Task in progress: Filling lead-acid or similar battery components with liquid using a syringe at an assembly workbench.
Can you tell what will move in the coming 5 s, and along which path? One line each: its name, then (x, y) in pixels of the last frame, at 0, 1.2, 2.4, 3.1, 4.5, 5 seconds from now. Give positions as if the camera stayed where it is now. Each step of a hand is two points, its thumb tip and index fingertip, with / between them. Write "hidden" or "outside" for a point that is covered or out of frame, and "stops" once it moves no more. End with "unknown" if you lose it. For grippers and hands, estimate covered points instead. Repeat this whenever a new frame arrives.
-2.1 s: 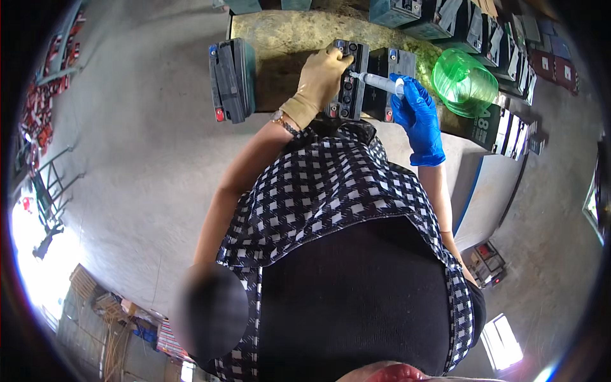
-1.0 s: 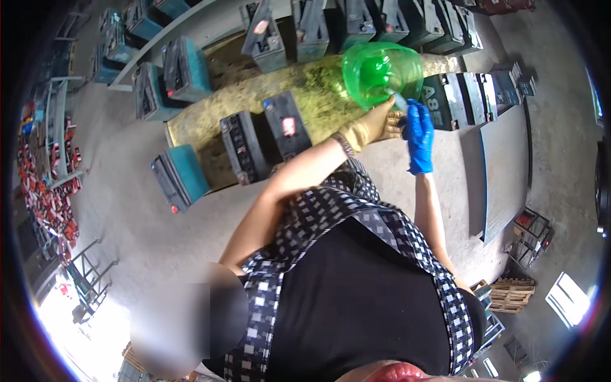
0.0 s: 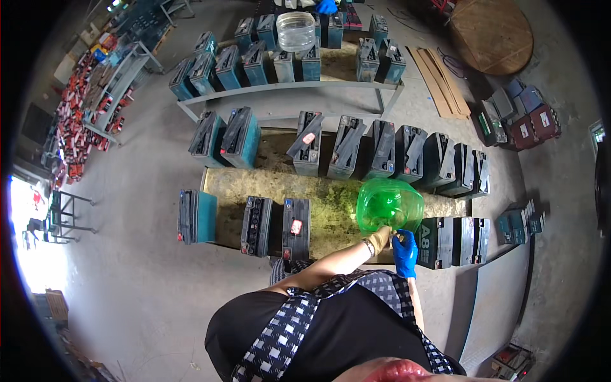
clear plastic syringe: (395, 234) (394, 244) (399, 242) (265, 251) (304, 224) (301, 227)
left hand: (391, 228)/(393, 230) (388, 226)/(392, 231) (372, 248)/(374, 253) (260, 227)/(258, 226) (275, 239)/(274, 235) (274, 232)/(273, 229)
right hand: (395, 237)/(399, 232) (400, 247)/(405, 241) (423, 247)/(403, 235) (293, 272)/(277, 243) (330, 205)/(312, 218) (330, 216)/(311, 221)

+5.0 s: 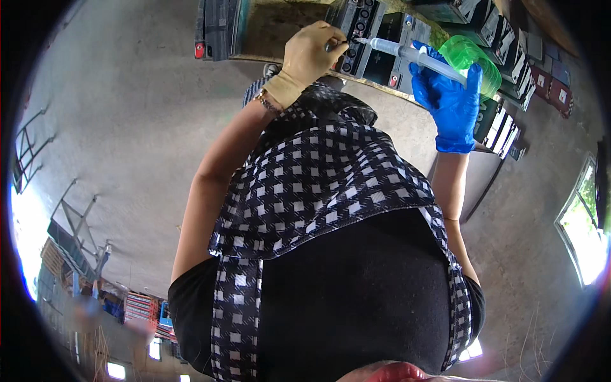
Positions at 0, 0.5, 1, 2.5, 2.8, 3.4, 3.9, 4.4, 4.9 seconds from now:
clear plastic syringe: (411, 54) (425, 82) (415, 81) (403, 83) (403, 82) (393, 78) (382, 81) (414, 62) (437, 66)
left hand: (346, 47)/(343, 42) (352, 48)/(355, 41) (362, 49)/(360, 44) (363, 61)/(358, 58) (361, 52)/(374, 46) (347, 62)/(360, 57) (327, 64)/(342, 56) (218, 19)/(200, 22) (211, 18)/(187, 12)
right hand: (478, 67)/(423, 51) (488, 105)/(435, 76) (474, 97)/(421, 73) (437, 96)/(417, 84) (438, 91)/(415, 81) (425, 87)/(410, 79) (411, 92)/(401, 85) (448, 79)/(435, 69) (466, 86)/(455, 75)

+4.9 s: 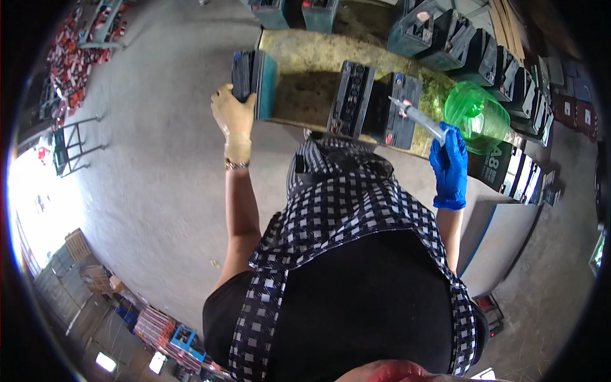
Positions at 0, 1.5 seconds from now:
clear plastic syringe: (422, 120) (469, 143)
left hand: (252, 91)/(235, 84) (461, 134)/(468, 140)
right hand: (449, 133)/(440, 125) (474, 145)/(476, 142)

